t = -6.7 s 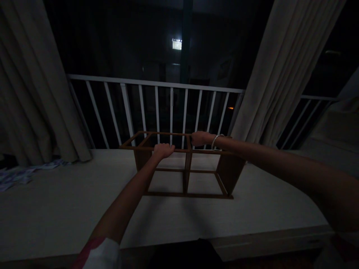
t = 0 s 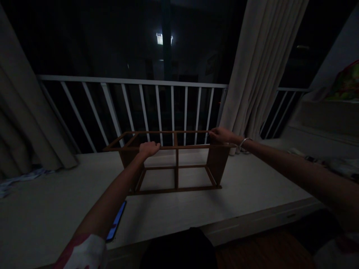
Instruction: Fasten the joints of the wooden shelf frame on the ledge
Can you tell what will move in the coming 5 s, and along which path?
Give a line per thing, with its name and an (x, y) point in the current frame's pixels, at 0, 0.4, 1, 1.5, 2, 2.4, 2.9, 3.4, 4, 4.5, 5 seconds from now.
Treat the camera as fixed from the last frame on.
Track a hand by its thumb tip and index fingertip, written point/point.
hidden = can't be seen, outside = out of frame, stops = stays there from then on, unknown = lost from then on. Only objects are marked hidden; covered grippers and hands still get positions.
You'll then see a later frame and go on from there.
wooden shelf frame: (177, 161) (176, 161) (177, 162) (181, 165) (185, 164) stops
small metal hex key: (208, 132) (198, 135) (198, 142) (202, 146) (222, 155) (215, 215) (183, 235) (150, 232) (124, 233) stops
left hand: (160, 144)/(155, 148) (160, 144)/(154, 148) (162, 144)/(155, 150) (167, 145)/(159, 152) (169, 143)/(166, 146) (170, 172)/(173, 169) (181, 235)/(185, 235) (149, 235)/(152, 235) (125, 233)/(126, 234) (125, 234)/(125, 233) (125, 235)/(121, 233)
right hand: (210, 133)/(211, 136) (201, 134)/(202, 137) (200, 141)/(202, 145) (206, 143)/(207, 149) (231, 159)/(227, 162) (219, 216)/(221, 225) (186, 229)/(185, 239) (187, 235)/(184, 235) (208, 240)/(204, 239) (220, 229)/(217, 224) (218, 229)/(215, 218)

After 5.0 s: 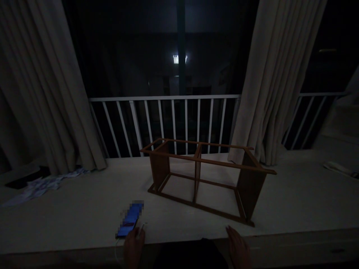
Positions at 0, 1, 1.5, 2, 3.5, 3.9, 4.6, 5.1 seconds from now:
right hand: (231, 241)/(228, 229) (232, 242)/(225, 227) (233, 243)/(227, 226) (232, 242)/(227, 225) (232, 245)/(226, 226) (250, 237)/(246, 228) (254, 199)/(255, 198) (254, 200)/(256, 201)

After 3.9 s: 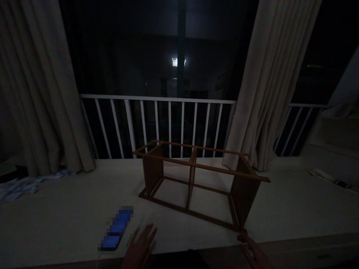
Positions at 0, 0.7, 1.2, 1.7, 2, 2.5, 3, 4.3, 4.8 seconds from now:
wooden shelf frame: (192, 178) (192, 178) (192, 178) (196, 180) (203, 181) (215, 181) (218, 184) (219, 194) (206, 191)
left hand: (144, 244)/(157, 230) (194, 186)/(194, 167) (187, 175)/(185, 161) (189, 175)/(189, 162) unknown
right hand: (243, 248)/(239, 237) (248, 208)/(249, 206) (248, 208)/(250, 209) (255, 214)/(258, 216) (265, 222)/(269, 225) (284, 258)/(282, 255) outside (285, 242)/(277, 245) (259, 238)/(260, 257)

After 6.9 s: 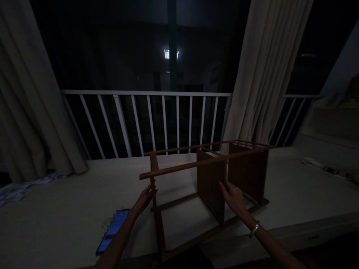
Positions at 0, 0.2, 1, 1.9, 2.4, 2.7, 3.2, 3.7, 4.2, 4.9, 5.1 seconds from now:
wooden shelf frame: (210, 185) (210, 186) (203, 181) (199, 174) stops
right hand: (221, 185)/(222, 188) (218, 185)/(219, 187) (207, 180)/(210, 182) (202, 180)/(204, 183) (205, 184)/(207, 186) (205, 186)/(208, 187) (204, 186)/(208, 188) (203, 186)/(207, 187) (207, 212)/(212, 203) (204, 218)/(206, 205) (204, 217)/(206, 204)

